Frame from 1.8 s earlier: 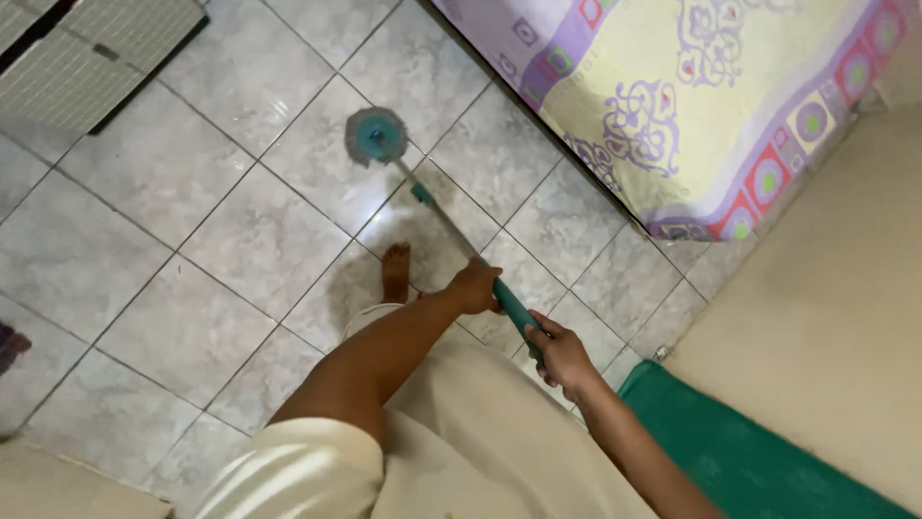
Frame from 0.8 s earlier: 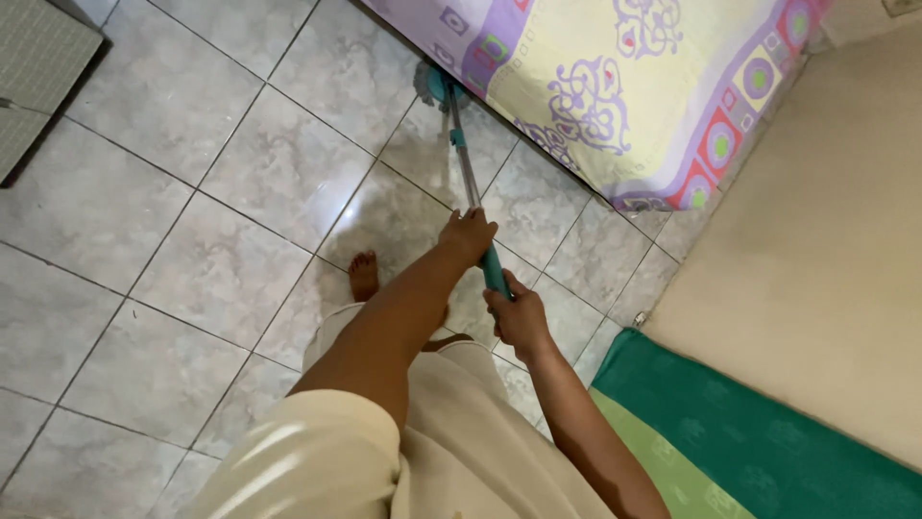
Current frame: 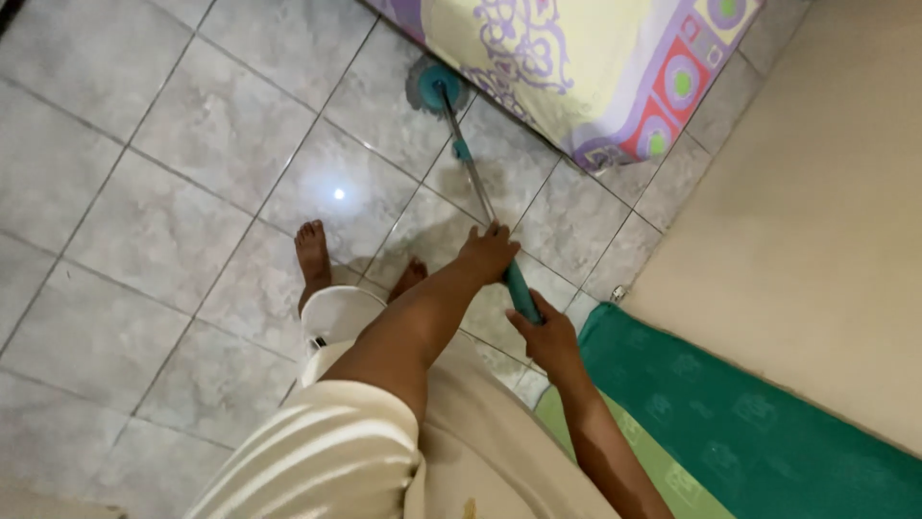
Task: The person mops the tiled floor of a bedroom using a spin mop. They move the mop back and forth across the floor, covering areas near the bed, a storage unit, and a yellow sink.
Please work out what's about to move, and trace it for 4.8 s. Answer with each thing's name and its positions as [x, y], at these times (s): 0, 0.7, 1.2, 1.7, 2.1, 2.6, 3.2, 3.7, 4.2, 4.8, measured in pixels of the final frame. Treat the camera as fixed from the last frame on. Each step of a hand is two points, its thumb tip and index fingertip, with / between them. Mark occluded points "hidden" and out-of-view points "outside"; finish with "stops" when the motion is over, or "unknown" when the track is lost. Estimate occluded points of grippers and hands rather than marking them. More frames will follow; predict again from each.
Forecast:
teal spin mop: [471, 172] [314, 237] [161, 345] [83, 435] [94, 417] [144, 342] [22, 472] outside outside [223, 373]
left hand: [519, 254]/[516, 249] [417, 266]/[408, 273] [280, 323]/[281, 333] [236, 384]/[222, 369] [234, 369]/[231, 361] [289, 298]/[276, 288] [162, 382]/[143, 378] [71, 507]/[43, 503] [180, 441]/[155, 430] [374, 352]/[364, 334]
right hand: [509, 313]/[529, 295] [442, 344]/[440, 307] [308, 418]/[303, 373] [174, 502]/[163, 453] [194, 453]/[204, 396] [261, 351]/[244, 320] [97, 454]/[74, 432] outside outside/[83, 518] [337, 456]/[343, 421]

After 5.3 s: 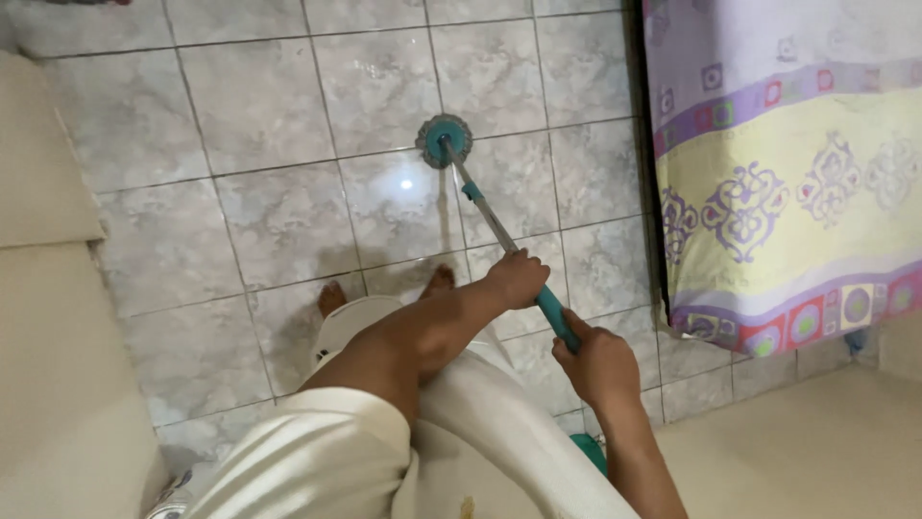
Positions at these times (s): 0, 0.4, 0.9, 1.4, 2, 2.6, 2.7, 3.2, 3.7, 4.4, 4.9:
teal spin mop: [486, 212] [283, 237] [143, 287] [328, 275] [539, 289] [385, 307] [377, 308] [489, 297] [630, 295] [721, 216] [759, 333]
left hand: [538, 295]/[537, 283] [388, 283]/[385, 277] [266, 319]/[255, 298] [415, 325]/[413, 310] [600, 357]/[597, 336] [459, 338]/[431, 317] [447, 337]/[412, 318] [534, 371]/[534, 359] [618, 384]/[624, 373] [674, 293]/[678, 293] [741, 403]/[724, 383]
right hand: [557, 342]/[566, 316] [389, 339]/[389, 305] [259, 346]/[256, 316] [434, 374]/[436, 340] [646, 410]/[647, 380] [458, 430]/[467, 381] [441, 436]/[453, 398] [564, 411]/[564, 384] [664, 431]/[663, 413] [740, 323]/[735, 318] [732, 426]/[726, 435]

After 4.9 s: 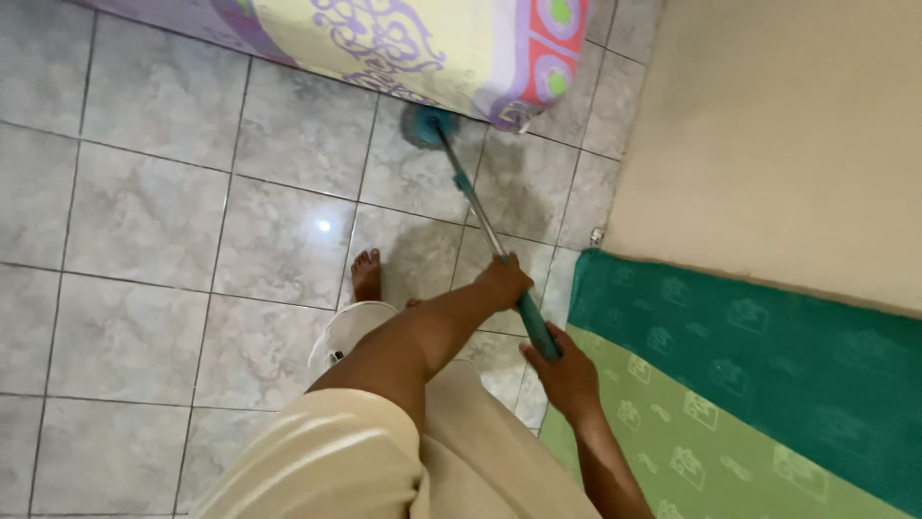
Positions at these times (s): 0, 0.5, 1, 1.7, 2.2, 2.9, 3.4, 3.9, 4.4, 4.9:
teal spin mop: [474, 203] [479, 261] [369, 379] outside outside outside outside outside outside [450, 415]
left hand: [531, 280]/[516, 260] [529, 346]/[533, 322] [474, 399]/[457, 387] outside outside outside outside outside [445, 492]/[439, 478] [551, 413]/[542, 401]
right hand: [525, 345]/[548, 325] [551, 407]/[555, 373] [517, 455]/[498, 415] outside outside outside outside outside outside [582, 511]/[567, 463]

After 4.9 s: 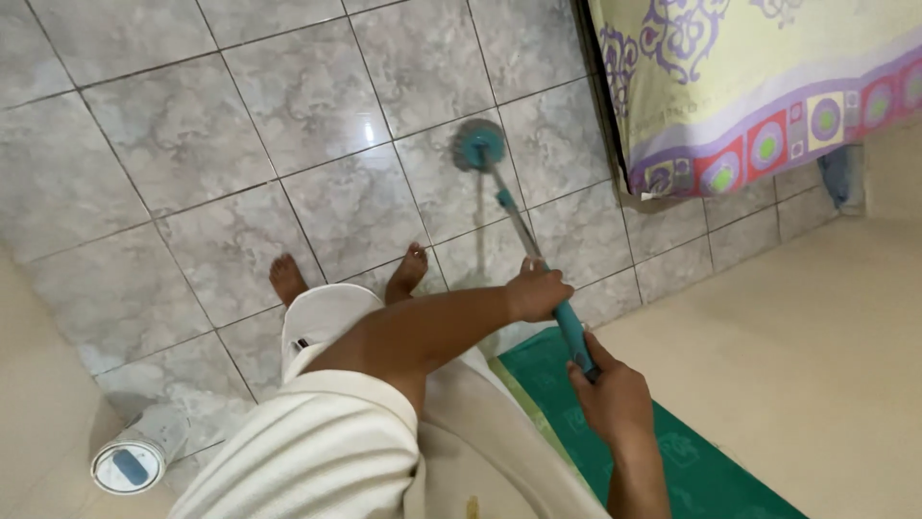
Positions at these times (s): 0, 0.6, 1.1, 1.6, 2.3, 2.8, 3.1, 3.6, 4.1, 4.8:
teal spin mop: [517, 222] [393, 249] [121, 338] outside [288, 325] [517, 342] [547, 309] [617, 199] [587, 288] [558, 374]
left hand: [561, 318]/[560, 306] [473, 313]/[474, 307] [252, 346]/[259, 341] [146, 382]/[139, 365] [373, 396]/[382, 385] [504, 431]/[513, 425] [519, 394]/[535, 378] [563, 273]/[582, 264] [523, 373]/[541, 370] [466, 438]/[486, 434]
right hand: [573, 365]/[587, 329] [473, 406]/[482, 361] [237, 444]/[239, 398] [97, 468]/[93, 416] [378, 472]/[394, 434] [526, 508]/[541, 487] [533, 455]/[544, 442] [587, 310]/[598, 298] [531, 416]/[547, 408] [500, 504]/[509, 496]

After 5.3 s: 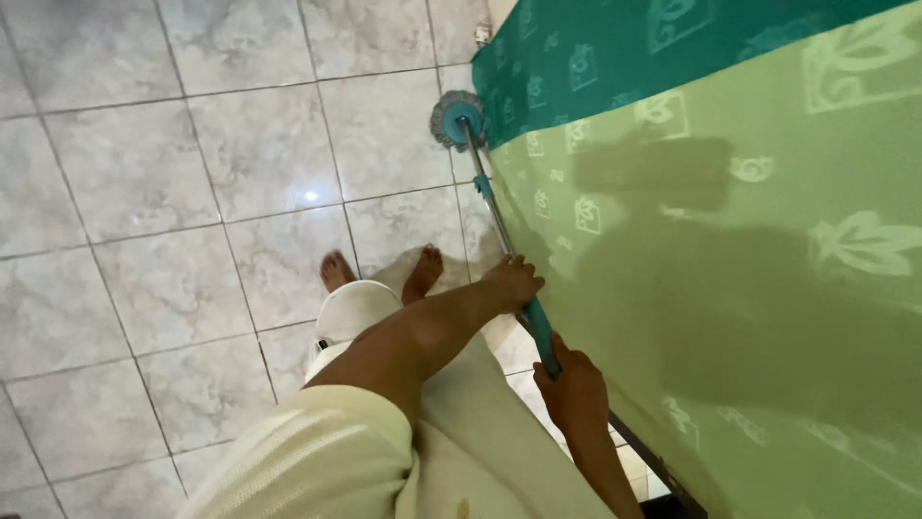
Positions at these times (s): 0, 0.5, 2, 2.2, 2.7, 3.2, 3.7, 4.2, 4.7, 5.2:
teal spin mop: [493, 209] [361, 253] [481, 359] [498, 363] [448, 361] [324, 407] outside outside [419, 458] [461, 452]
left hand: [523, 315]/[538, 283] [451, 313]/[447, 299] [519, 438]/[517, 426] [541, 437]/[538, 422] [496, 402]/[503, 399] [409, 417]/[415, 415] [341, 492]/[334, 481] [394, 518]/[386, 485] [521, 496]/[511, 470] [539, 466]/[538, 480]
right hand: [538, 367]/[556, 333] [469, 384]/[473, 344] outside/[522, 508] outside/[549, 507] [520, 518]/[525, 466] outside/[425, 493] outside outside outside outside

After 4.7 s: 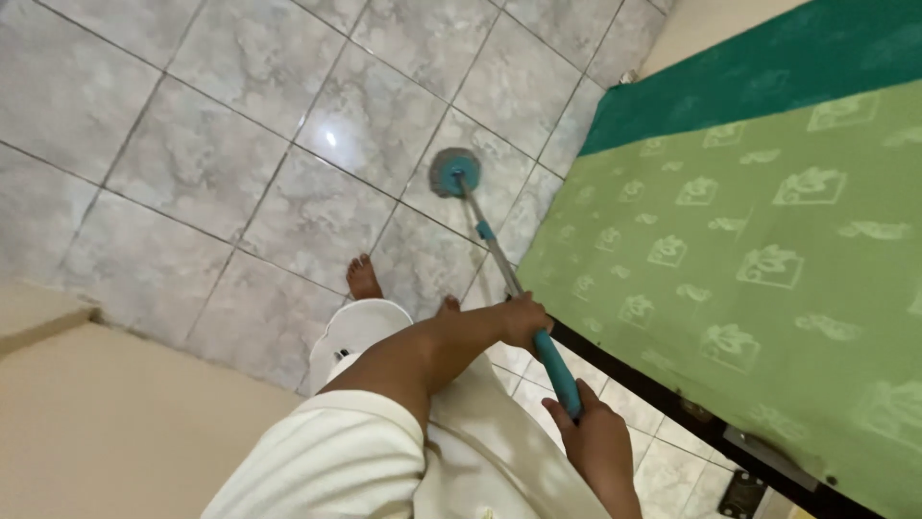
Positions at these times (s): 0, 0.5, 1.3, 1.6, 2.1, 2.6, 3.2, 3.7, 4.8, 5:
teal spin mop: [498, 255] [528, 281] [330, 392] [280, 416] [244, 416] [242, 393] [304, 345] [482, 309] [564, 361] [552, 362]
left hand: [541, 363]/[539, 340] [563, 352]/[561, 360] [411, 391]/[410, 380] [370, 378]/[357, 361] [350, 385]/[343, 379] [352, 378]/[353, 373] [415, 365]/[414, 354] [503, 393]/[515, 402] [599, 482]/[590, 466] [586, 462]/[583, 456]
right hand: [547, 402]/[566, 401] [608, 423]/[617, 420] [458, 432]/[451, 397] [405, 446]/[401, 408] [380, 451]/[376, 418] [379, 440]/[378, 406] [436, 418]/[442, 384] [540, 466]/[546, 467] outside/[636, 512] outside/[636, 502]

